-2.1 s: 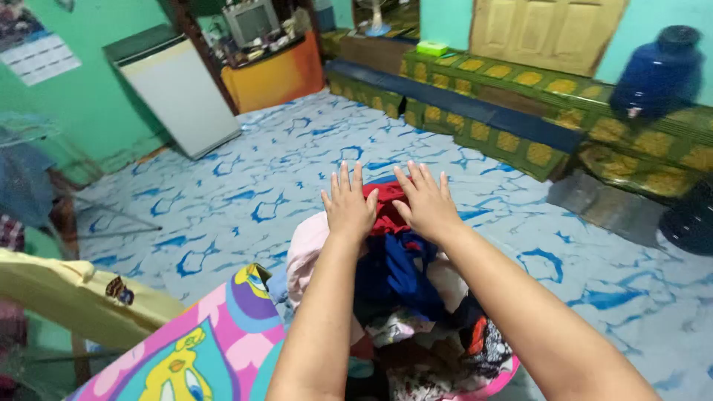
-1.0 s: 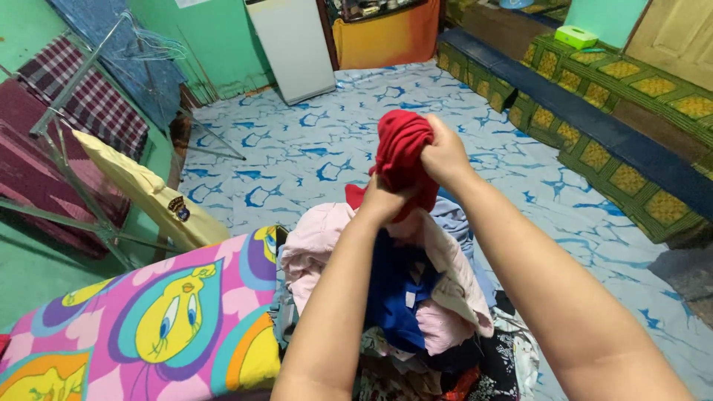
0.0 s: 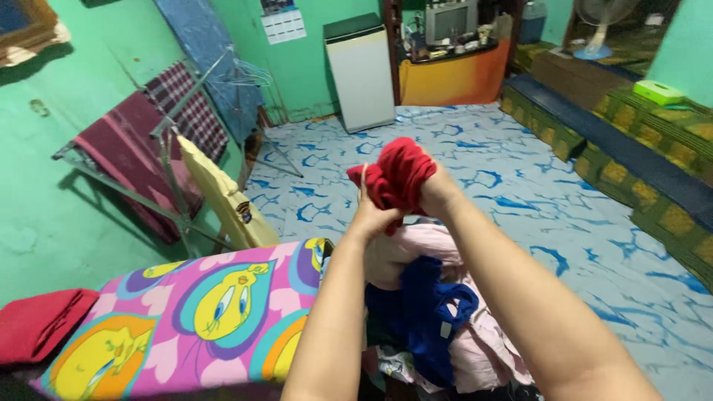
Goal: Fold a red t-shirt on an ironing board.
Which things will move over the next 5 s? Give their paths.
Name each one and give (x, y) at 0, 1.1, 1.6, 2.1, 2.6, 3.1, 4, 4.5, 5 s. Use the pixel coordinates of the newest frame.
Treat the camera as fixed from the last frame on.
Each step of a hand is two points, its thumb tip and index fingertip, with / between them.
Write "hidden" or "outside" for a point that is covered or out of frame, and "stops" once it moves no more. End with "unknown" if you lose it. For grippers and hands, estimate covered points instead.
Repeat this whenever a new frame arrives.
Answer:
red t-shirt with white print: (398, 178) (62, 287) outside outside outside outside (155, 305) (177, 295) (158, 290)
left hand: (400, 206)/(361, 164) outside/(0, 273) outside outside outside outside (119, 296)/(133, 288) (155, 303)/(147, 298) (140, 280)/(140, 276)
right hand: (406, 148)/(396, 155) (173, 258)/(166, 238) outside outside outside (36, 311)/(45, 297) (185, 316)/(199, 298) (225, 282)/(227, 281) (186, 276)/(196, 267)

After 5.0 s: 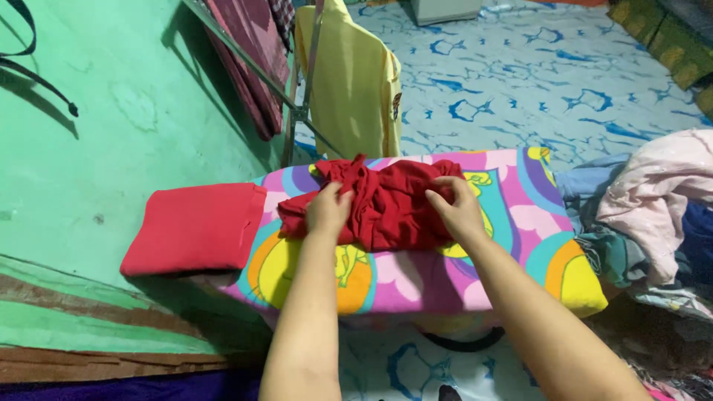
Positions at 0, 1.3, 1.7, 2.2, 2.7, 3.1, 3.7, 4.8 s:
red t-shirt with white print: (384, 206) (382, 201) (367, 208) (415, 185) (400, 216) (400, 199) (414, 218) (407, 230)
left hand: (351, 192)/(340, 187) (408, 223)/(407, 204) (404, 185)/(413, 184) (301, 122)/(329, 120) (403, 193)/(392, 208) (345, 166)/(359, 163) (347, 194)/(328, 190) (343, 193)/(336, 182)
right hand: (429, 192)/(437, 183) (468, 170)/(452, 168) (436, 196)/(436, 195) (541, 116)/(524, 115) (417, 211)/(428, 204) (477, 154)/(476, 159) (470, 186)/(484, 177) (452, 211)/(461, 199)

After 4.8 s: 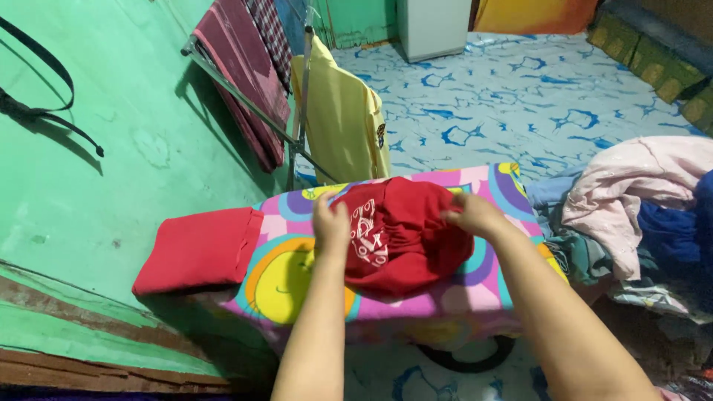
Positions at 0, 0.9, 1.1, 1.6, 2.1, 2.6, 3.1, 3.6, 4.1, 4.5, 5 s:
red t-shirt with white print: (401, 235) (401, 223) (404, 237) (409, 239) (411, 234) (415, 225) (418, 218) (409, 225) (417, 226) (416, 228) (409, 226)
left hand: (340, 202)/(333, 192) (304, 208)/(309, 205) (336, 212)/(326, 210) (374, 222)/(375, 215) (375, 213)/(377, 203) (394, 217)/(380, 200) (397, 197)/(392, 189) (372, 177)/(378, 175) (407, 191)/(395, 199) (403, 185)/(405, 193) (372, 163)/(385, 164)
right hand: (442, 216)/(451, 205) (473, 182)/(471, 182) (454, 198)/(462, 191) (433, 192)/(434, 193) (440, 190)/(453, 182) (450, 159)/(450, 163) (481, 144)/(474, 149) (431, 199)/(429, 195) (453, 167)/(440, 169) (454, 175)/(436, 176) (424, 195)/(425, 195)

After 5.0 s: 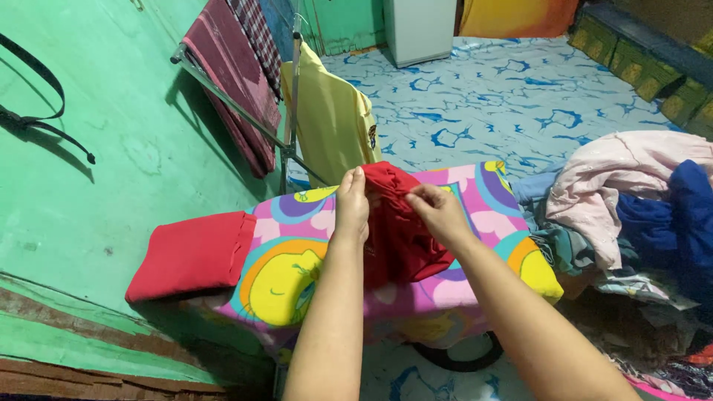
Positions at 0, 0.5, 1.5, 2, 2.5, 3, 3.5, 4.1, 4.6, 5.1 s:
red t-shirt with white print: (397, 228) (397, 230) (389, 243) (380, 212) (381, 220) (384, 212) (375, 214) (382, 208) (374, 218) (386, 212)
left hand: (358, 167)/(370, 167) (343, 185)/(346, 185) (380, 246)/(381, 239) (331, 196)/(337, 192) (376, 218)/(365, 228) (340, 206)/(338, 205) (327, 194)/(331, 184) (332, 196)/(337, 189) (340, 191)/(355, 185) (347, 187)/(363, 187)
right hand: (410, 197)/(411, 196) (438, 182)/(428, 181) (409, 218)/(416, 203) (418, 194)/(424, 205) (396, 227)/(400, 222) (440, 167)/(437, 172) (394, 208)/(389, 200) (417, 172)/(402, 171) (383, 208)/(384, 214) (417, 169)/(409, 174)

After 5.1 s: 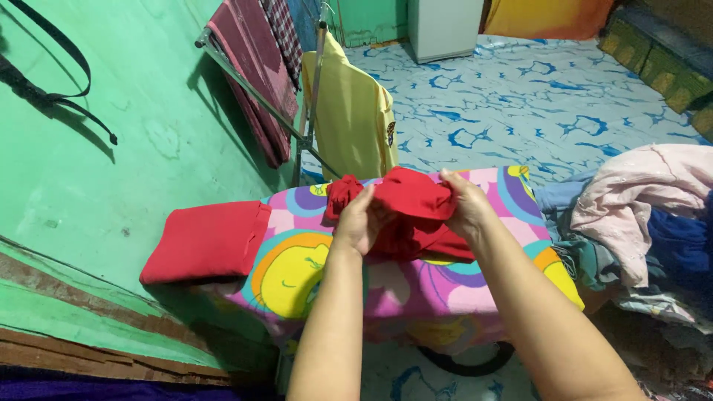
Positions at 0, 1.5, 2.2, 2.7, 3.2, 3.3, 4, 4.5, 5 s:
red t-shirt with white print: (408, 214) (410, 213) (419, 201) (433, 183) (413, 215) (412, 216) (416, 224) (416, 198) (431, 207)
left hand: (369, 185)/(385, 186) (356, 180)/(359, 198) (389, 221)/(365, 190) (349, 142)/(369, 142) (370, 230)/(346, 219) (365, 229)/(356, 227) (354, 217)/(357, 218) (321, 164)/(332, 155) (349, 151)/(352, 156)
right hand: (444, 170)/(435, 175) (486, 208)/(481, 190) (487, 131)/(482, 131) (584, 86)/(576, 80) (467, 220)/(494, 212) (465, 224)/(481, 214) (461, 210)/(447, 213) (540, 145)/(528, 136) (484, 156)/(484, 154)

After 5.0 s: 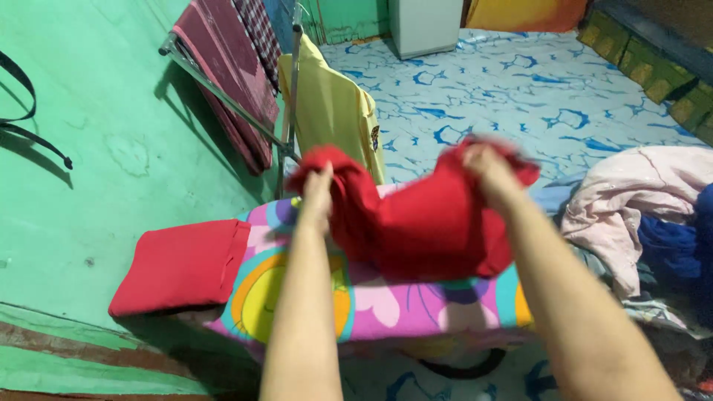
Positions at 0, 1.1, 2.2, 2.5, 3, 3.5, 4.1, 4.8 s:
red t-shirt with white print: (414, 217) (418, 233) (418, 235) (412, 239) (415, 235) (432, 223) (433, 239) (449, 222)
left hand: (326, 162)/(331, 165) (359, 211)/(357, 212) (413, 191)/(420, 182) (431, 205)/(436, 206) (341, 221)/(346, 221) (330, 192)/(332, 197) (329, 229)/(326, 241) (346, 223)/(339, 247)
right hand: (466, 162)/(467, 160) (472, 163)/(476, 164) (447, 196)/(446, 201) (445, 207)/(441, 217) (481, 200)/(472, 200) (537, 157)/(533, 155) (557, 178)/(547, 188) (574, 117)/(573, 118)

